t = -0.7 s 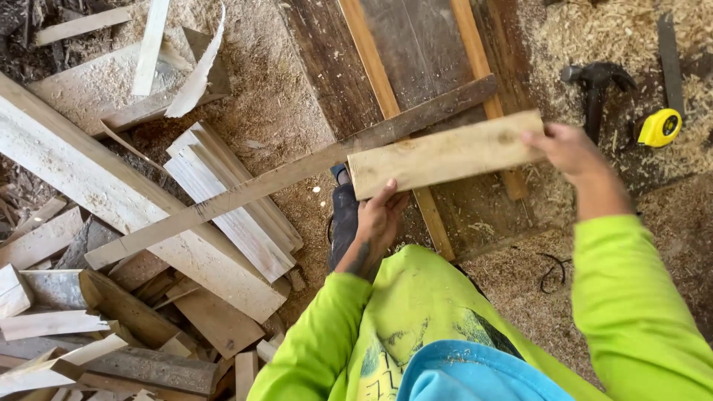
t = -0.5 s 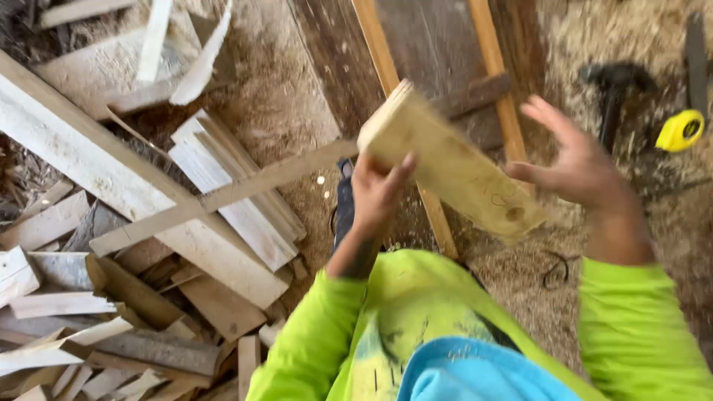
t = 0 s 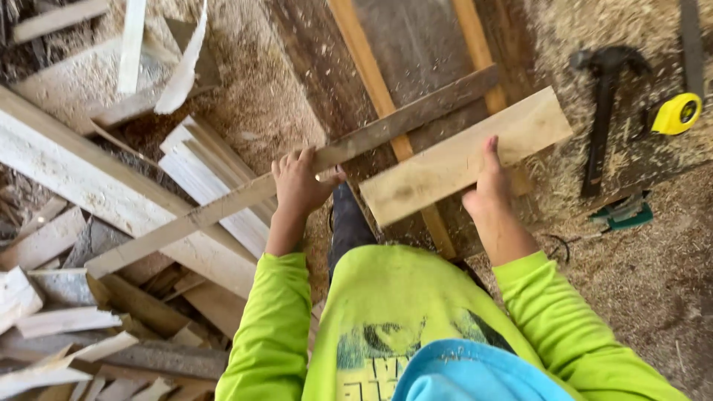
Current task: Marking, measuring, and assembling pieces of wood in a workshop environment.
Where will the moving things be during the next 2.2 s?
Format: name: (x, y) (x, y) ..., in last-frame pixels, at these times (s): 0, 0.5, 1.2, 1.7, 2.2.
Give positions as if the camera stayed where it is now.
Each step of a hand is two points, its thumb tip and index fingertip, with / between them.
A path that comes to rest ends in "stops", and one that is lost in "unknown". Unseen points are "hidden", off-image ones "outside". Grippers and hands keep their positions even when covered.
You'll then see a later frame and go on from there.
short pale wooden board: (468, 157) (436, 137) (440, 142) (435, 139) (409, 81)
long wooden guide slat: (299, 169) (286, 166) (282, 173) (287, 162) (274, 105)
left hand: (338, 173)/(312, 145) (326, 160)/(310, 133) (424, 174)/(409, 120) (408, 173)/(400, 124) (398, 123)/(389, 52)
right hand: (497, 140)/(480, 143) (475, 119)/(434, 150) (454, 164)/(433, 104) (444, 150)/(421, 115) (412, 100)/(402, 47)

